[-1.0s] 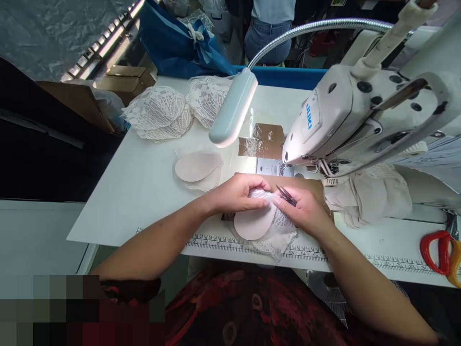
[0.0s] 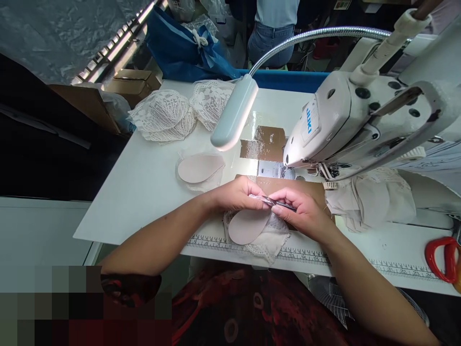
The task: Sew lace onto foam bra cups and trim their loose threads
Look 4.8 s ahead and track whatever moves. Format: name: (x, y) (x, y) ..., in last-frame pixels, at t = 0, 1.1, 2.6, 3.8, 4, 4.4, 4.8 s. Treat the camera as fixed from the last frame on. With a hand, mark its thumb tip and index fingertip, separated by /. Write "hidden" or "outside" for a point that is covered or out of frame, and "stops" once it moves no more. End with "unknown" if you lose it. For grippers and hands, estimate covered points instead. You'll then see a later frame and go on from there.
black thread snips: (279, 204) (287, 200) (284, 203) (275, 195) stops
foam bra cup with white lace: hidden (257, 222) (267, 235) (295, 243) stops
foam bra cup with white lace: (201, 170) (201, 170) (201, 170) (229, 213) (231, 214) (233, 218) (236, 216)
right hand: (273, 207)/(267, 202) (275, 203)/(276, 206) (280, 208)/(273, 203) (265, 203)/(262, 191) (260, 199)/(264, 206) (266, 200)/(265, 193) (276, 197)/(269, 191)

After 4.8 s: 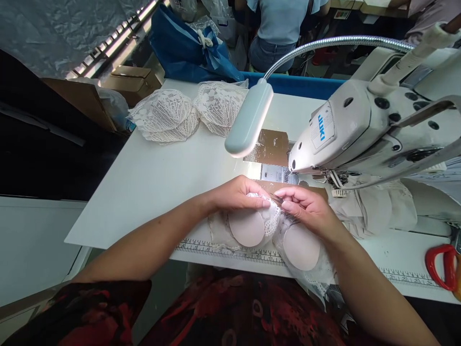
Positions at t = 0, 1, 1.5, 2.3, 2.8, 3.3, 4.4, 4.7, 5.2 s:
black thread snips: (282, 200) (279, 202) (274, 195) (280, 197) (275, 198) (282, 205) (277, 198) (272, 198) (290, 196)
foam bra cup with white lace: (246, 224) (245, 226) (246, 227) (249, 223) (247, 225) (249, 225) (247, 221) (247, 224) (258, 218)
left hand: (272, 207)/(271, 209) (266, 207)/(265, 206) (268, 206)/(265, 206) (269, 203)/(269, 203) (269, 206)/(264, 210) (248, 202)/(247, 204) (269, 199)/(269, 201) (270, 203)/(266, 205) (260, 196)/(256, 198)
right hand: (282, 203)/(274, 196) (278, 206)/(273, 200) (271, 202)/(267, 195) (280, 200)/(272, 193) (273, 201)/(267, 199) (271, 205)/(274, 213) (278, 201)/(271, 193) (272, 201)/(267, 200) (277, 197)/(284, 202)

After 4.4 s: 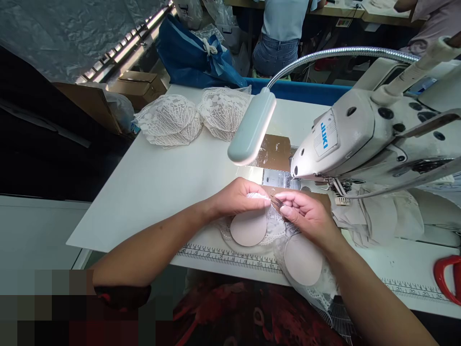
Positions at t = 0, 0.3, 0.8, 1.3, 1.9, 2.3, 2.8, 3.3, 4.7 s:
black thread snips: (279, 204) (274, 203) (292, 202) (305, 209) (293, 208) (291, 207) (290, 207) (287, 206) (303, 218)
foam bra cup with white lace: (304, 260) (304, 260) (304, 260) (304, 260) (304, 260) (304, 260) (304, 260) (304, 260) (268, 241)
foam bra cup with white lace: (249, 227) (249, 230) (260, 224) (269, 216) (268, 203) (272, 208) (270, 199) (273, 186) (238, 199)
left hand: (271, 205)/(271, 206) (273, 209)/(268, 210) (262, 202)/(258, 203) (264, 189)/(256, 184) (274, 174)/(280, 168) (279, 207)/(281, 190) (273, 197)/(278, 188) (281, 201)/(287, 193) (236, 196)/(243, 192)
right hand: (281, 207)/(273, 199) (274, 207)/(269, 205) (279, 203)/(286, 208) (296, 211)/(289, 210) (295, 209)/(285, 197) (292, 210)/(287, 198) (295, 209)/(287, 194) (297, 209)/(285, 191) (289, 218)/(286, 222)

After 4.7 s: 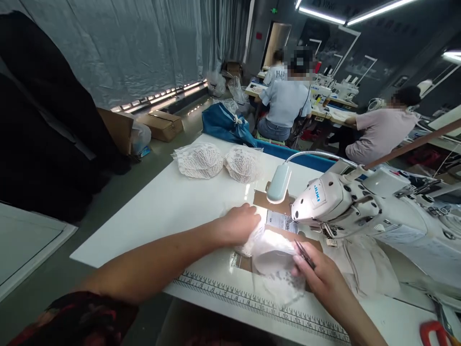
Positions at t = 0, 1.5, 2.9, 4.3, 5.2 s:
black thread snips: (305, 256) (381, 325) hidden (359, 309) (359, 309)
foam bra cup with white lace: (278, 273) (387, 281) hidden hidden hidden
foam bra cup with white lace: (249, 234) (382, 270) hidden hidden hidden
foam bra cup with white lace: hidden hidden (284, 302) (293, 298) (297, 342)
left hand: (248, 230)/(253, 227) (363, 273)/(384, 267) (291, 286)/(298, 262) (264, 326)/(277, 274) (294, 335)/(297, 270)
right hand: (295, 254)/(291, 260) (375, 321)/(369, 307) (338, 313)/(343, 282) outside/(289, 342) outside/(289, 332)

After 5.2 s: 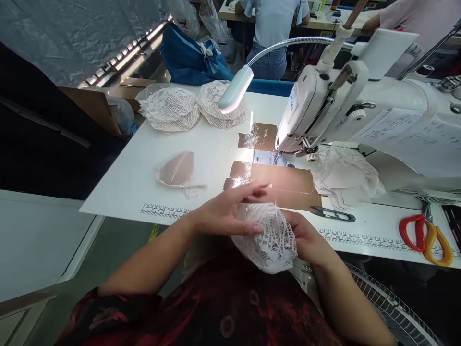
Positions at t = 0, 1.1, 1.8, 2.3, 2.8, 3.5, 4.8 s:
foam bra cup with white lace: (265, 236) (274, 210) (264, 199) (262, 205) (266, 193) (248, 207) (244, 226)
left hand: (262, 232)/(270, 189) (274, 201)/(267, 206) (226, 188)/(258, 187) (224, 176)/(250, 183) (238, 236)/(227, 243) (251, 203)/(253, 200) (252, 239)/(245, 220)
right hand: (268, 246)/(260, 232) (297, 222)/(297, 195) (282, 196)/(279, 203) (281, 195)/(278, 203) (276, 189)/(280, 197) (256, 197)/(258, 204) (251, 208)/(255, 217)

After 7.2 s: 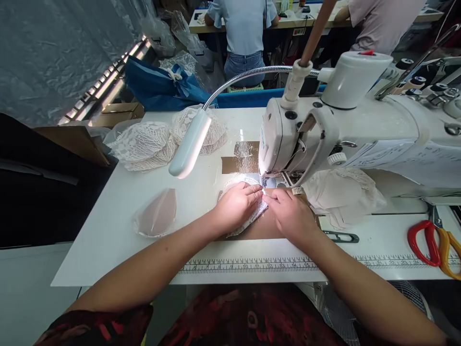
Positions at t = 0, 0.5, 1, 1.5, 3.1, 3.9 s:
foam bra cup with white lace: (245, 204) (245, 191) (243, 187) (220, 206) (141, 226) (141, 226)
foam bra cup with white lace: (156, 213) (156, 213) (156, 213) (156, 213) (304, 218) (263, 262)
left hand: (262, 201)/(265, 195) (260, 194)/(265, 188) (255, 189)/(262, 180) (208, 197)/(211, 186) (217, 257)/(215, 214) (234, 283)/(238, 227)
right hand: (279, 206)/(265, 200) (277, 202)/(263, 194) (277, 203)/(262, 193) (272, 206)/(263, 197) (268, 283)/(263, 281) (258, 279)/(264, 268)

